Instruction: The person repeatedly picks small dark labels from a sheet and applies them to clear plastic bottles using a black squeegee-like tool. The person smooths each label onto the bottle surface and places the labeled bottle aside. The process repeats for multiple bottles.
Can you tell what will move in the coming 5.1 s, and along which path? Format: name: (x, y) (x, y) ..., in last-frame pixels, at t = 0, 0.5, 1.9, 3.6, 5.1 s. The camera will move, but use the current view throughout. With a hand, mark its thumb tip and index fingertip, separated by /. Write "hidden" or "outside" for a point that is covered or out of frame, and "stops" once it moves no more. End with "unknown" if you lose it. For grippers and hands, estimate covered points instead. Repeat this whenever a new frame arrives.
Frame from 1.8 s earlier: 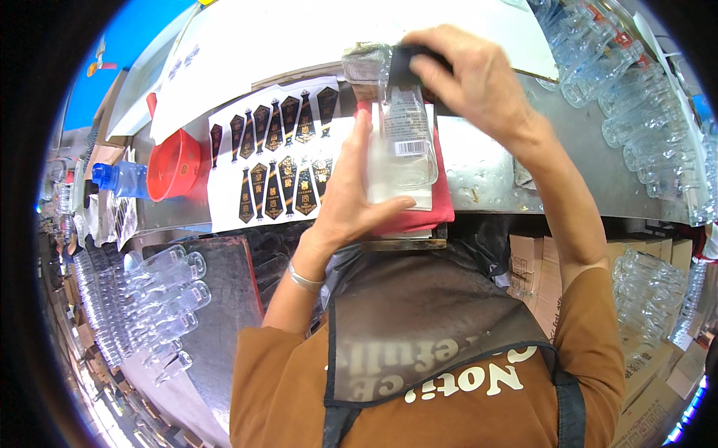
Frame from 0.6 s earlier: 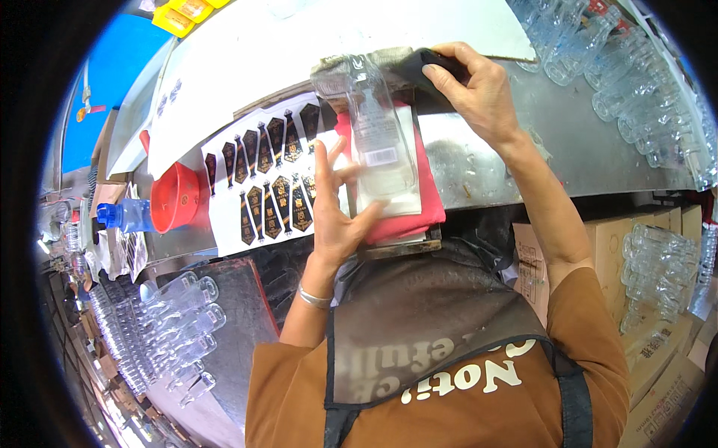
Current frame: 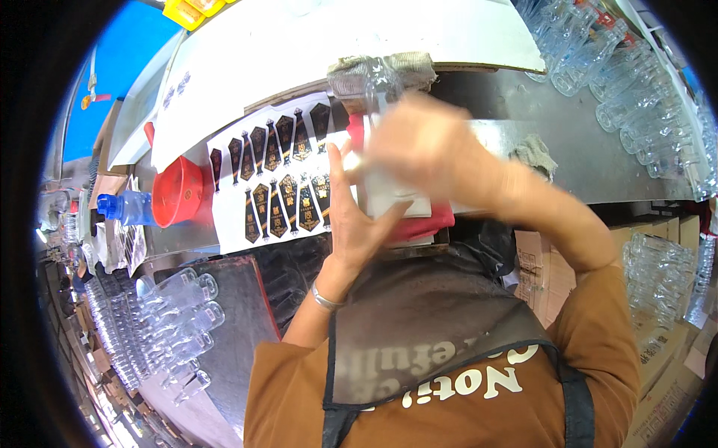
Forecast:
clear bottle with barcode label: (385, 125) (396, 129) (177, 319) hidden hidden
black squeegee: (427, 97) (450, 81) (474, 126) stops
left hand: (403, 202)/(327, 142) (346, 59)/(317, 31) (173, 302)/(159, 310) outside (439, 337)/(449, 319)
right hand: (379, 159)/(380, 153) (437, 93)/(433, 76) (510, 386)/(500, 394) unknown

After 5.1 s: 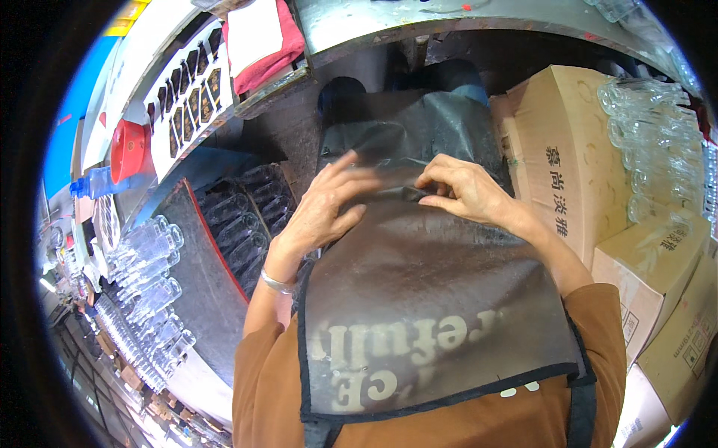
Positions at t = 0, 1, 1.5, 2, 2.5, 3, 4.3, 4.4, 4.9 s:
left hand: (360, 206)/(367, 181) (428, 230)/(436, 200) (448, 226)/(450, 200) (451, 216)/(457, 194) (296, 113)/(306, 113) (290, 292)/(266, 283) (260, 131)/(253, 140) (259, 129)/(252, 137) (289, 92)/(281, 96)
right hand: (425, 203)/(425, 182) (445, 232)/(451, 209) (464, 230)/(463, 201) (461, 225)/(461, 198) (514, 194)/(515, 189) (539, 187)/(532, 198) (469, 408)/(464, 421) (443, 425)/(438, 434) outside

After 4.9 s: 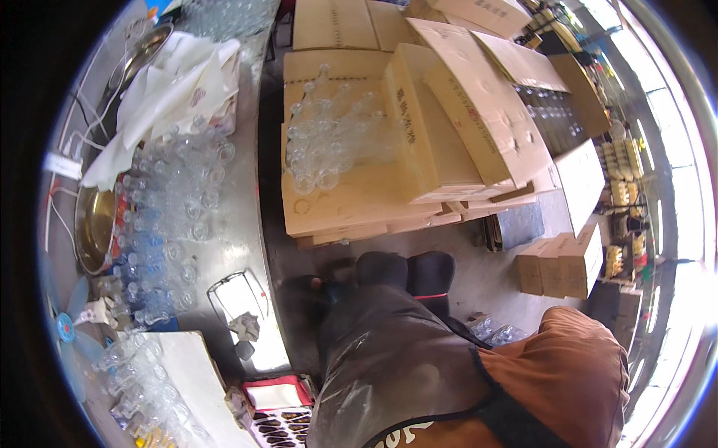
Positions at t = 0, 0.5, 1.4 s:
left hand: (306, 384)/(304, 386) (295, 377)/(293, 375) (300, 400)/(299, 398)
right hand: (509, 352)/(515, 351) (513, 383)/(517, 381) (479, 368)/(481, 362)

